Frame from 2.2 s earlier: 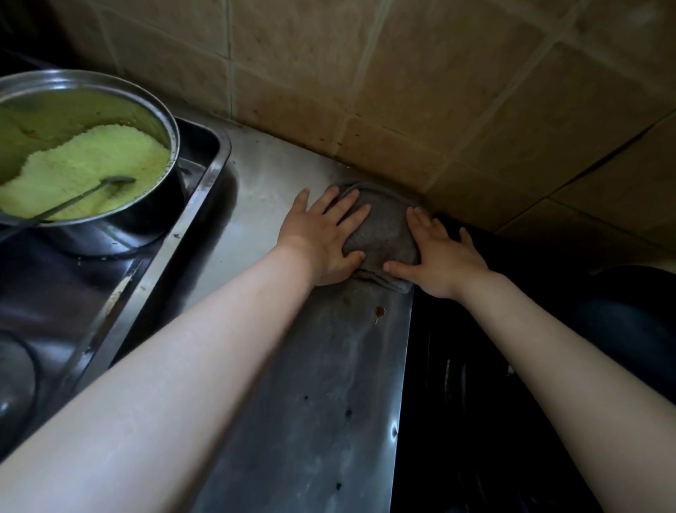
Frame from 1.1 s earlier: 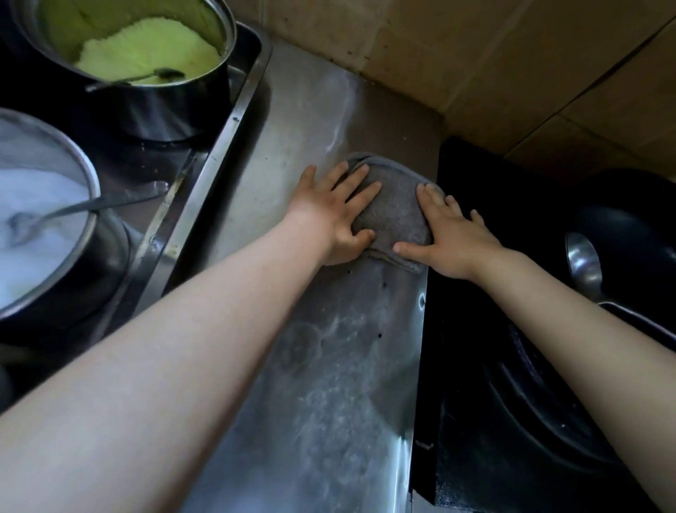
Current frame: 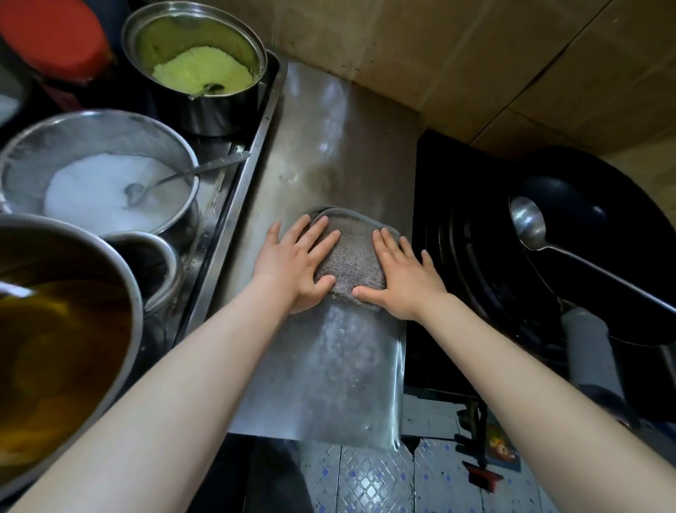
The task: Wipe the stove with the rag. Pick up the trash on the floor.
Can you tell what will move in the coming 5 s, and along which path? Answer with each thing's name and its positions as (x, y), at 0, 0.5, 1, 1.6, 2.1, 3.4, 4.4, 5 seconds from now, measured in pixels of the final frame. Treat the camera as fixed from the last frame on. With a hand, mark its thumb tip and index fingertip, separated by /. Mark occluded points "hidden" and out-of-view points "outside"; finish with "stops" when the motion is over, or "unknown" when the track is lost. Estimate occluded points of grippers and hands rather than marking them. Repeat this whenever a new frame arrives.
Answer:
gray folded rag: (350, 256) (346, 301) (344, 357) (337, 363) (334, 355) (365, 366) hidden hidden
left hand: (337, 269)/(339, 220) (330, 311)/(331, 259) (317, 366)/(320, 306) (310, 371)/(310, 306) (309, 364)/(308, 298) outside outside outside
right hand: (351, 287)/(376, 227) (346, 328)/(370, 262) (335, 380)/(364, 304) (331, 383)/(360, 303) (328, 374)/(358, 297) outside outside outside

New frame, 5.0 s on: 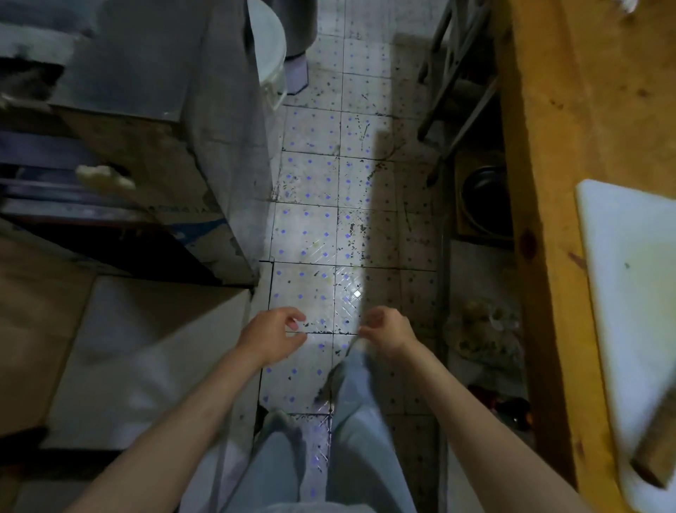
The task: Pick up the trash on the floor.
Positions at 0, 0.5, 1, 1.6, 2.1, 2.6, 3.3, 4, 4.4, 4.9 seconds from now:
left hand: (304, 335)/(304, 321) (335, 269)/(330, 261) (326, 283)/(324, 278) (319, 296)/(321, 291) (319, 296)/(318, 292) (315, 295)/(313, 292) (319, 292)/(317, 291) (319, 288)/(316, 289) (316, 287)/(318, 289) (310, 284)/(308, 284)
right hand: (358, 330)/(365, 315) (360, 281)/(368, 274) (348, 294)/(350, 287) (335, 299)/(333, 293) (326, 294)/(325, 288) (329, 294)/(327, 294) (351, 295)/(348, 295) (348, 297)/(347, 297) (353, 296)/(350, 297) (350, 295)/(352, 291)

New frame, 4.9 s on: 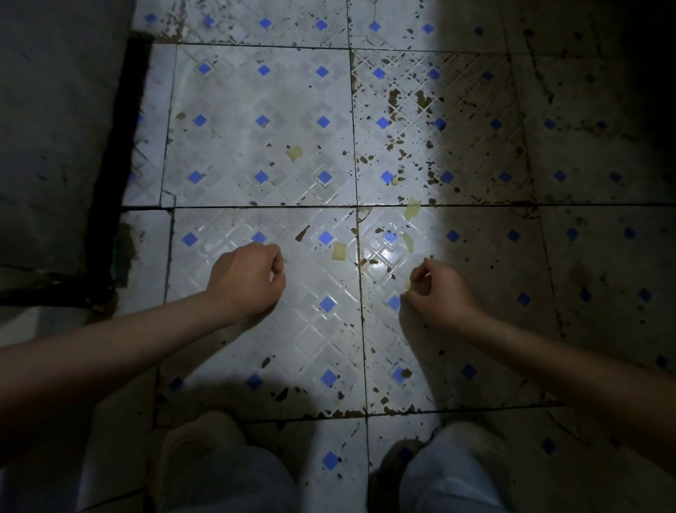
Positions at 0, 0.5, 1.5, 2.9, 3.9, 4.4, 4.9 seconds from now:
left hand: (283, 266)/(277, 267) (283, 265)/(269, 250) (284, 256)/(271, 254) (346, 251)/(342, 232) (333, 245)/(342, 254) (341, 236)/(336, 258) (326, 233)/(330, 244)
right hand: (405, 291)/(409, 278) (403, 288)/(403, 291) (400, 281)/(399, 290) (404, 237)/(407, 231) (408, 233)/(410, 246) (404, 236)/(407, 252) (413, 243)/(395, 248)

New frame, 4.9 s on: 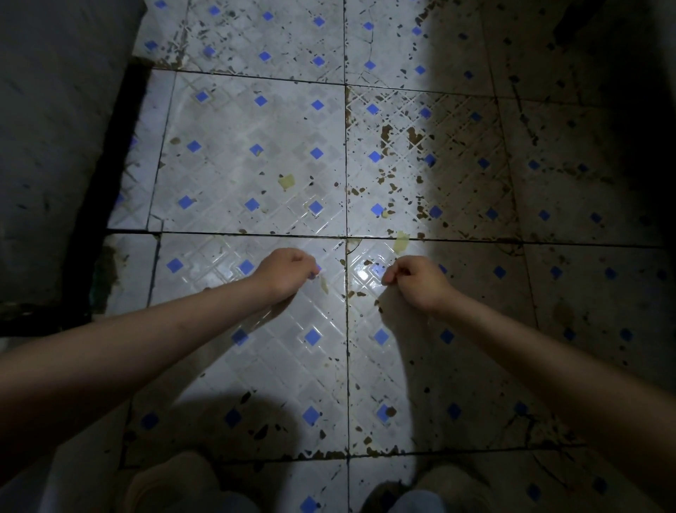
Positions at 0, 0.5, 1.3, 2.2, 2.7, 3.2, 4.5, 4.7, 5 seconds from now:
left hand: (315, 264)/(318, 275) (329, 285)/(326, 281) (330, 279)/(321, 273) (324, 288)/(312, 281) (320, 289)/(313, 283) (313, 286)/(307, 286) (325, 244)/(334, 247) (313, 241)/(314, 247) (316, 242)/(327, 247)
right hand: (402, 277)/(384, 280) (386, 284)/(387, 283) (394, 264)/(400, 263) (396, 249)/(403, 246) (379, 259)/(385, 267) (384, 262)/(389, 272) (395, 241)/(384, 247) (388, 240)/(384, 248) (380, 225)/(388, 227)

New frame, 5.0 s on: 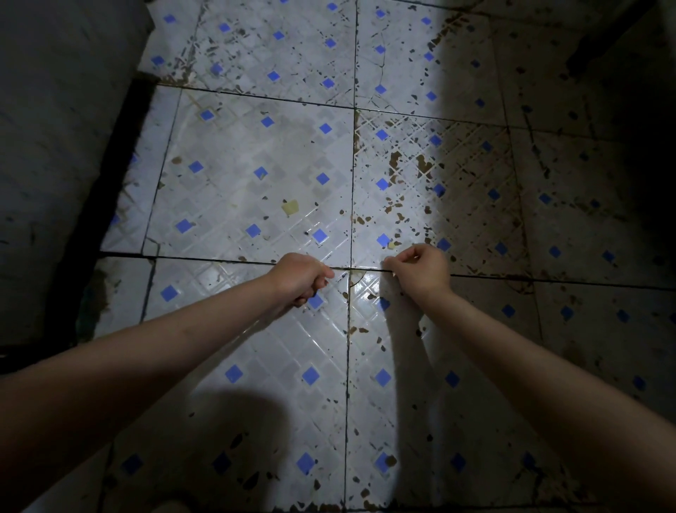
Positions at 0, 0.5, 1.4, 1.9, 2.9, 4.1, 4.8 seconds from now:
irregular yellow peel scrap: (290, 207) (290, 207) (290, 207) (290, 207) (290, 207) (293, 209) (247, 211)
left hand: (318, 273)/(330, 280) (309, 252)/(318, 262) (270, 235)/(263, 227) (264, 228)/(255, 245) (268, 281)/(269, 298) (292, 206)/(283, 213) (258, 186)/(258, 193)
right hand: (385, 257)/(393, 259) (388, 240)/(390, 243) (359, 252)/(369, 263) (353, 259)/(363, 272) (338, 272)/(348, 287) (333, 251)/(346, 253) (330, 245)/(338, 257)

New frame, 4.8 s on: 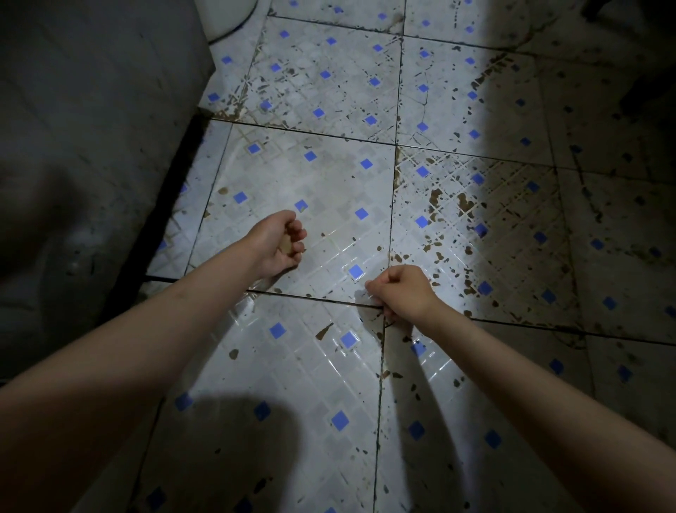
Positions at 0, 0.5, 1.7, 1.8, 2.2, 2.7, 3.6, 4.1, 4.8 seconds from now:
left hand: (298, 220)/(299, 227) (309, 209)/(299, 204) (255, 242)/(258, 245) (247, 240)/(257, 243) (277, 234)/(274, 228) (274, 230)/(265, 233) (229, 277)/(239, 274) (233, 277)/(239, 281) (218, 285)/(221, 292)
right hand: (367, 283)/(373, 296) (355, 289)/(365, 296) (334, 291)/(345, 301) (332, 292)/(340, 302) (324, 295)/(331, 307) (328, 298)/(334, 310) (339, 275)/(324, 278) (257, 242)/(264, 235) (281, 243)/(280, 242)

